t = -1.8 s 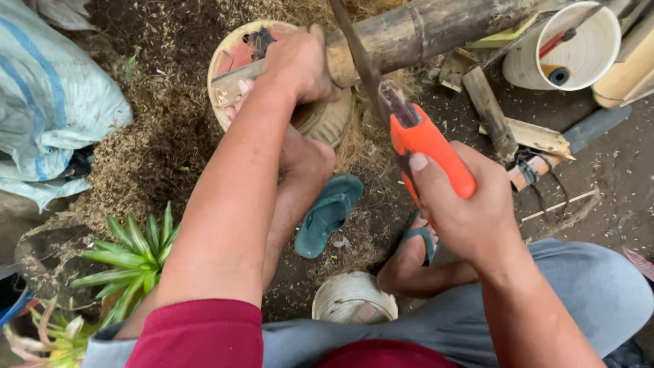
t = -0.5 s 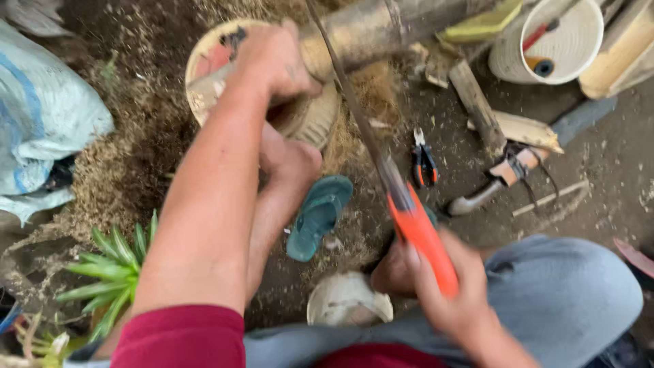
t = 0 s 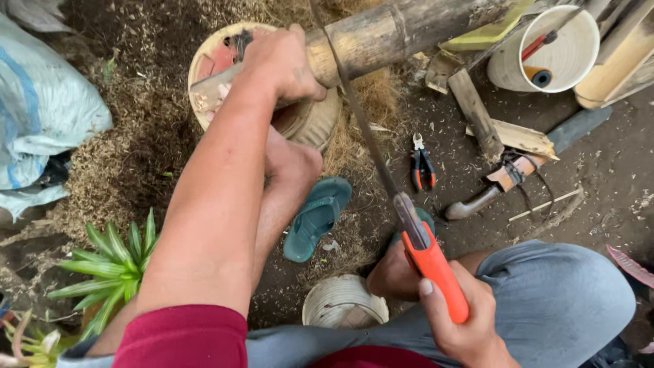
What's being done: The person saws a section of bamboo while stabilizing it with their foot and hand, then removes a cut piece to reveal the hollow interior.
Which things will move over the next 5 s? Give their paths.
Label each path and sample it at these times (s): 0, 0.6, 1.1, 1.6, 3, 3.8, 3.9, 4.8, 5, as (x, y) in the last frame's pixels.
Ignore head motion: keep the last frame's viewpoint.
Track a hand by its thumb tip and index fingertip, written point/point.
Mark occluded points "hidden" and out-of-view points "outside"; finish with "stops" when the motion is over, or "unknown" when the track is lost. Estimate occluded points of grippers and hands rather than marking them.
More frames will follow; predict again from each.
orange-handled hand saw: (403, 204) (391, 167) (398, 185) (393, 159) (394, 177) (388, 179) (383, 177) (352, 98) (347, 90)
thick bamboo section: (368, 43) (367, 36) (366, 38) (375, 34) (362, 57) (357, 59) (352, 56) (352, 29) (349, 34)
left hand: (319, 96)/(291, 42) (318, 93)/(292, 42) (321, 96)/(291, 42) (327, 97)/(299, 44) (324, 102)/(304, 43) (317, 103)/(307, 39) (313, 104)/(300, 37) (303, 83)/(280, 28) (306, 97)/(278, 28)
right hand: (421, 273)/(419, 259) (417, 240)/(418, 236) (416, 246)/(415, 236) (418, 239)/(415, 233) (413, 253)/(412, 247) (407, 272)/(413, 258) (397, 261)/(405, 254) (373, 175)/(378, 178) (367, 164)/(379, 176)

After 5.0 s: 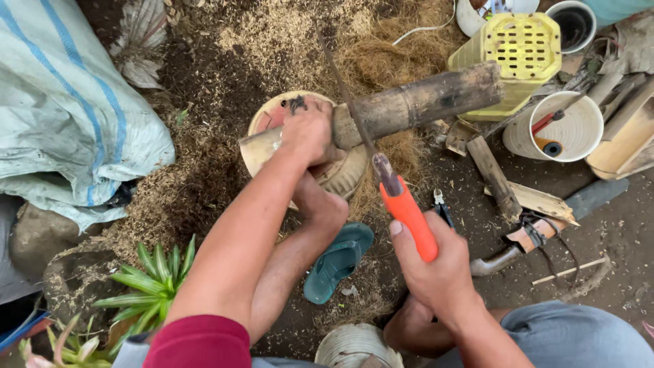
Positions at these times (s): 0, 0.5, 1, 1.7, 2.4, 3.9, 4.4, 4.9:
orange-handled hand saw: (381, 164) (373, 158) (381, 163) (386, 172) (390, 207) (375, 151) (368, 141) (381, 156)
thick bamboo section: (380, 114) (380, 112) (379, 114) (378, 103) (375, 110) (372, 108) (365, 98) (375, 106)
right hand: (397, 226)/(407, 238) (385, 219)/(394, 228) (396, 228)/(397, 235) (405, 241)/(406, 240) (407, 276)/(411, 270) (400, 231)/(407, 236) (390, 217)/(398, 226) (401, 231)/(402, 232)

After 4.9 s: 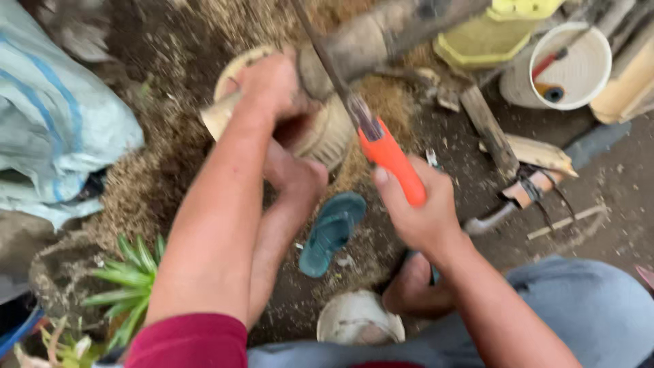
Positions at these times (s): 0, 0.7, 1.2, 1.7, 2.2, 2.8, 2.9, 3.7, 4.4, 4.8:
orange-handled hand saw: (358, 105) (395, 210) (400, 210) (385, 180) (360, 122) (354, 134) (357, 132) (372, 141) (368, 140) (366, 112)
thick bamboo section: (350, 51) (349, 57) (346, 53) (347, 50) (349, 58) (351, 69) (359, 66) (364, 68) (361, 67) (358, 61)
left hand: (314, 114)/(284, 53) (317, 116)/(286, 62) (315, 111)/(285, 57) (311, 112)/(282, 60) (318, 108)/(301, 57) (321, 116)/(300, 66) (327, 121)/(300, 67) stops
right hand: (386, 186)/(387, 188) (413, 274)/(417, 267) (417, 270)/(418, 260) (404, 247)/(405, 239) (361, 187)/(371, 186) (362, 204)/(372, 202) (366, 198)/(373, 202) (395, 215)/(394, 211) (392, 217)/(395, 215) (393, 183)/(391, 186)

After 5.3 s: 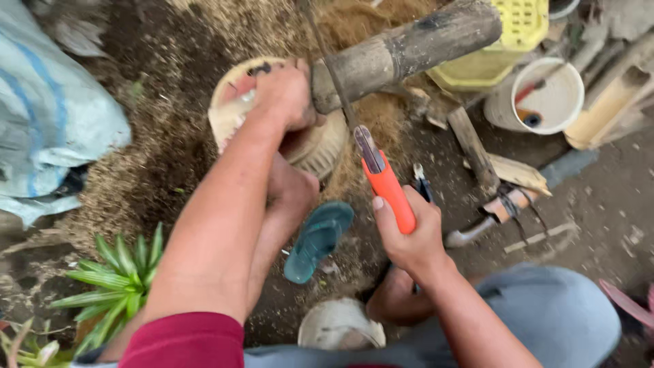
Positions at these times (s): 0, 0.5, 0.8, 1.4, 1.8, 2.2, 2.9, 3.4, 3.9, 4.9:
orange-handled hand saw: (362, 136) (381, 181) (376, 168) (371, 161) (368, 150) (384, 178) (387, 192) (374, 162) (383, 192) (395, 212)
left hand: (322, 124)/(301, 65) (317, 129)/(302, 83) (320, 128)/(305, 85) (321, 123)/(302, 78) (320, 132)/(302, 66) (320, 122)/(299, 68) (319, 123)/(298, 66) (318, 126)/(297, 72) stops
right hand: (381, 202)/(385, 209) (402, 261)/(406, 264) (400, 251)/(407, 257) (389, 233)/(394, 234) (391, 223)/(399, 227) (406, 254)/(409, 253) (407, 260)/(410, 254) (394, 227)/(398, 223) (394, 253)/(396, 245) (410, 271)/(407, 257)

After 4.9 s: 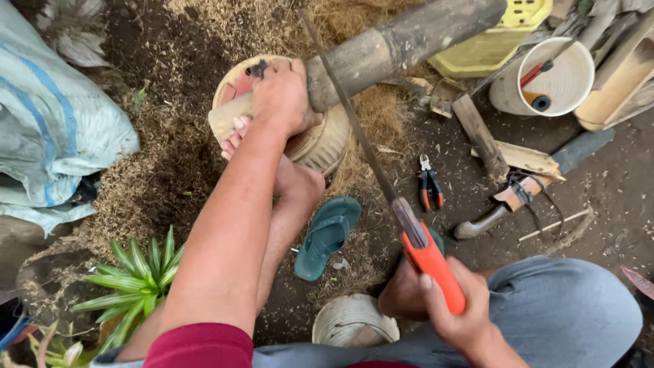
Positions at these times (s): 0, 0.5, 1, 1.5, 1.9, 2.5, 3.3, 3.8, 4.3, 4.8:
orange-handled hand saw: (402, 209) (395, 203) (395, 201) (387, 176) (402, 214) (369, 140) (405, 216) (393, 203) (378, 167) (372, 150)
right hand: (419, 268)/(416, 254) (411, 259)/(408, 241) (410, 253)/(407, 239) (407, 242)/(408, 233) (417, 276)/(418, 267) (397, 219)/(403, 220) (425, 278)/(425, 269) (417, 267)/(419, 261) (403, 242)/(408, 238) (401, 226)/(407, 227)

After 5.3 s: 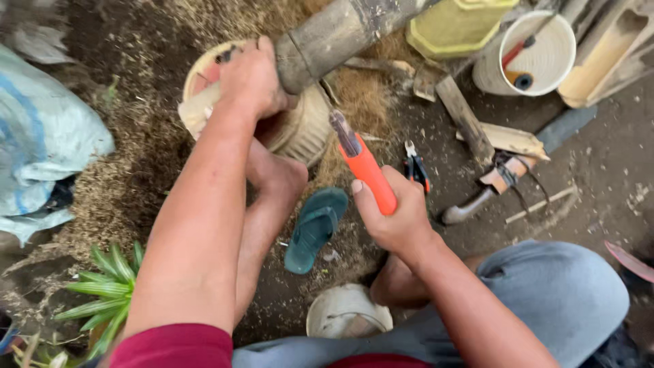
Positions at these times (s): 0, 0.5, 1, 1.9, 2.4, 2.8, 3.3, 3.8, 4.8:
orange-handled hand saw: (338, 121) (341, 122) (346, 141) (390, 226) (391, 223) (387, 211) (374, 210) (383, 202) (376, 201)
thick bamboo section: (324, 41) (323, 41) (317, 41) (320, 50) (317, 46) (321, 45) (308, 42) (313, 47) (306, 47)
left hand: (293, 107)/(264, 49) (293, 106)/(262, 49) (287, 104)/(256, 47) (281, 112)/(261, 63) (274, 102)/(271, 62) (285, 112)/(254, 53) (276, 112)/(247, 54) (278, 108)/(256, 62) (282, 108)/(250, 56)
right hand: (368, 199)/(379, 206) (369, 195)/(375, 200) (375, 214)/(386, 221) (424, 300)/(439, 294) (427, 303)/(437, 299) (419, 291)/(425, 280) (407, 279)/(414, 276) (422, 287)/(430, 272) (405, 275)/(410, 263)

